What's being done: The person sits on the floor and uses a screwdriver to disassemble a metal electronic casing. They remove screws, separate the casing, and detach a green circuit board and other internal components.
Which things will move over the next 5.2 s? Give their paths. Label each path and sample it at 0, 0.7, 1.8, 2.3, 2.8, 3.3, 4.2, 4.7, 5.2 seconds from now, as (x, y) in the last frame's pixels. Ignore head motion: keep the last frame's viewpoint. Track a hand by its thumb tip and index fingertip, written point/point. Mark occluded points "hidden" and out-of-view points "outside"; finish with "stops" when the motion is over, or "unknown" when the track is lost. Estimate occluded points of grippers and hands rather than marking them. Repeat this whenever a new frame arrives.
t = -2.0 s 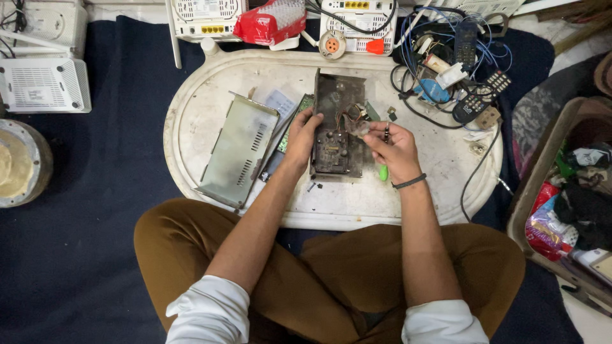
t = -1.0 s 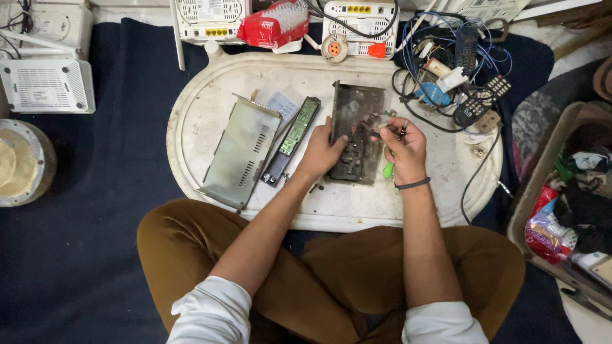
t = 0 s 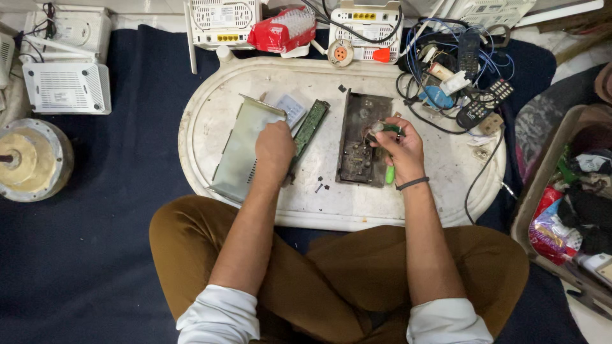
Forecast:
green-handled screwdriver: (392, 159) (389, 162) (375, 151) (375, 150) (373, 150) stops
long black plastic front panel: (303, 140) (314, 138) (336, 138) (343, 139) (345, 141) (347, 140) (349, 139) (345, 136) (341, 135)
long green and brown circuit board: (310, 128) (321, 123) (343, 119) (350, 128) (352, 130) (354, 128) hidden hidden hidden
left hand: (284, 136)/(283, 137) (311, 146)/(303, 136) (338, 140)/(346, 134) (342, 142)/(350, 138) (343, 147)/(353, 137) (345, 152)/(356, 132) (352, 153)/(360, 132) (343, 128)/(351, 128) (337, 125)/(344, 141)
right hand: (380, 136)/(387, 123) (371, 141)/(374, 131) (369, 136)/(364, 118) (360, 143)/(364, 139) (360, 144)/(366, 140) (363, 144)/(366, 139) (371, 145)/(369, 138) (369, 144)/(363, 131) (363, 148)/(370, 126)

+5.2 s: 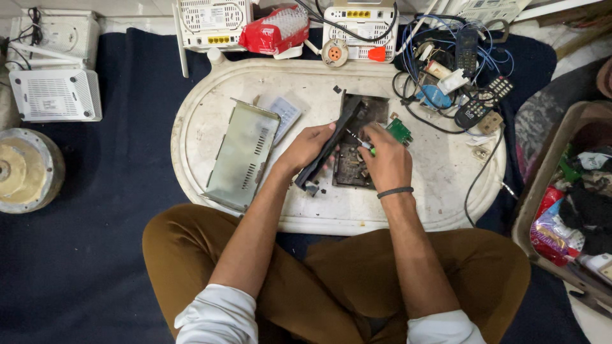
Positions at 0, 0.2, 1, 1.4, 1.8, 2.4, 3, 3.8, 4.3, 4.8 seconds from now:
long black plastic front panel: (329, 142) (328, 140) (327, 140) (327, 141) (331, 147) (336, 151) stops
left hand: (332, 125)/(340, 141) (331, 123)/(339, 141) (332, 124)/(340, 138) (328, 122)/(336, 141) (331, 124)/(342, 142) (342, 134)/(351, 146) stops
right hand: (359, 148)/(366, 125) (361, 147)/(364, 135) (364, 140)/(364, 131) (360, 150)/(362, 135) (355, 140)/(364, 132) (359, 140)/(365, 137) stops

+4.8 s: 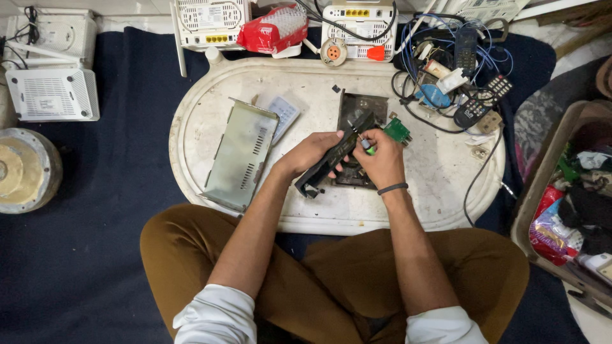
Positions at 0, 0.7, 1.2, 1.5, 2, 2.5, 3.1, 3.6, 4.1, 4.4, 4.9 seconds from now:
green-handled screwdriver: (366, 144) (326, 182) (307, 187) (309, 178) (304, 186) (331, 169) (363, 151) (345, 158) (346, 163) (370, 149) (397, 144)
long black plastic front panel: (335, 153) (293, 114) (295, 113) (295, 113) (296, 112) (308, 115) (317, 122) (335, 134) (330, 132) (324, 129) (324, 128)
long green and brown circuit board: (350, 137) (295, 96) (296, 95) (297, 93) (297, 93) (310, 96) (325, 102) (349, 114) (345, 116) (357, 109) (367, 110)
left hand: (341, 133)/(348, 149) (279, 99)/(299, 103) (280, 97)/(303, 101) (281, 96)/(302, 101) (281, 95)/(303, 100) (295, 105)/(312, 100) (306, 110)/(324, 102) (329, 122)/(343, 116) (323, 119)/(337, 115) (317, 115)/(334, 110) (315, 114)/(332, 111)
right hand: (356, 144)/(363, 139) (320, 188)/(319, 180) (302, 189)/(302, 184) (309, 182)/(303, 173) (300, 190)/(295, 178) (322, 169)/(322, 156) (347, 143)/(356, 124) (329, 153)/(338, 133) (337, 155)/(340, 131) (365, 141)/(369, 124) (392, 130)/(384, 128)

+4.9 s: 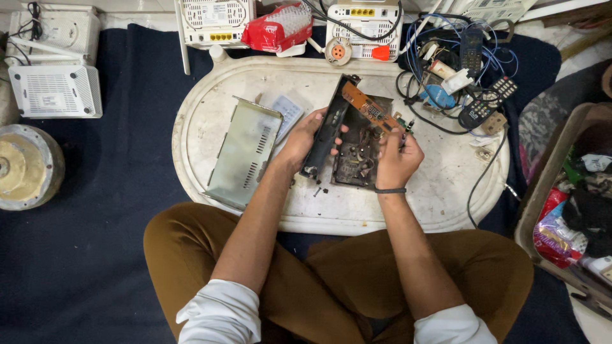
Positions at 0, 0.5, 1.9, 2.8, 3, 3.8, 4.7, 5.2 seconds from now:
green-handled screwdriver: (400, 143) (403, 151) (406, 150) (405, 149) (403, 149) (402, 148) (397, 148) (389, 154)
long black plastic front panel: (327, 127) (326, 126) (329, 124) (323, 124) (320, 125) (317, 117) (316, 109) (312, 120)
long green and brown circuit board: (371, 109) (381, 106) (393, 101) (384, 104) (382, 106) (381, 106) (368, 107) (320, 106)
left hand: (318, 113)/(335, 109) (317, 111)/(336, 113) (320, 111)/(338, 119) (323, 122)/(324, 121) (321, 123)/(319, 121) (313, 129)/(312, 106) (320, 112)/(316, 97) (307, 102)/(310, 102)
right hand: (395, 129)/(387, 128) (411, 128)/(402, 129) (423, 129)/(414, 131) (419, 128)/(410, 132) (418, 128)/(407, 131) (416, 126)/(404, 130) (405, 125)/(396, 130) (384, 128)/(381, 122)

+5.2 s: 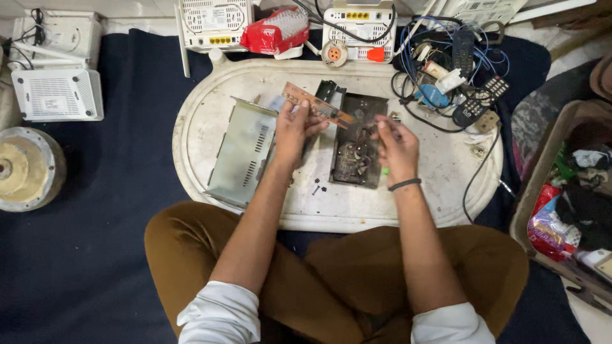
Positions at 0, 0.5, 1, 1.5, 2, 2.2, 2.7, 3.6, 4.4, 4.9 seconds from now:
green-handled screwdriver: (386, 153) (374, 159) (397, 146) (383, 148) (385, 147) (383, 147) (378, 153) stops
long green and brown circuit board: (318, 106) (318, 116) (334, 126) (346, 120) (353, 117) (356, 117) (358, 121) (374, 122) stops
left hand: (305, 102)/(308, 102) (309, 109)/(311, 105) (334, 129)/(339, 119) (340, 123)/(355, 115) (352, 128)/(363, 116) (353, 129)/(364, 116) (355, 133)/(360, 113) (360, 132)/(370, 123) stops
right hand: (381, 127)/(378, 122) (363, 167)/(368, 151) (378, 147)/(378, 138) (373, 147)/(365, 137) (373, 149)/(370, 139) (368, 154)/(369, 141) (362, 156)/(363, 145) (358, 158)/(366, 142) (359, 155)/(368, 143) (359, 158)/(364, 139)

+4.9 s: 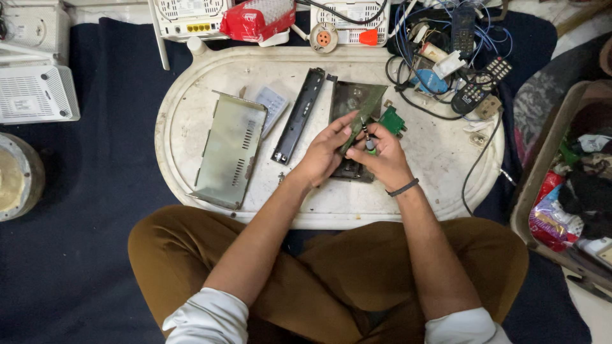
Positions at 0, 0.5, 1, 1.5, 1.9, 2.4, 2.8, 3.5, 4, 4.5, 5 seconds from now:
green-handled screwdriver: (369, 144) (367, 143) (369, 144) (372, 141) (372, 140) (376, 140) (380, 138) (383, 137) stops
long green and brown circuit board: (362, 118) (360, 118) (358, 120) (357, 118) (358, 120) (342, 120) (330, 119) (350, 126) (355, 129) stops
left hand: (348, 129)/(360, 114) (347, 130)/(358, 115) (344, 129)/(359, 116) (343, 123)/(355, 108) (342, 126)/(358, 109) (343, 124)/(349, 109) (330, 110)/(334, 118) (351, 138)/(355, 111) (353, 141)/(359, 112) stops
right hand: (350, 154)/(355, 133) (349, 153)/(352, 131) (347, 155)/(353, 134) (349, 149)/(357, 132) (355, 143)/(360, 137) (355, 144)/(364, 131) (366, 130)/(364, 130) (364, 133)/(368, 131) (366, 131)/(372, 130) stops

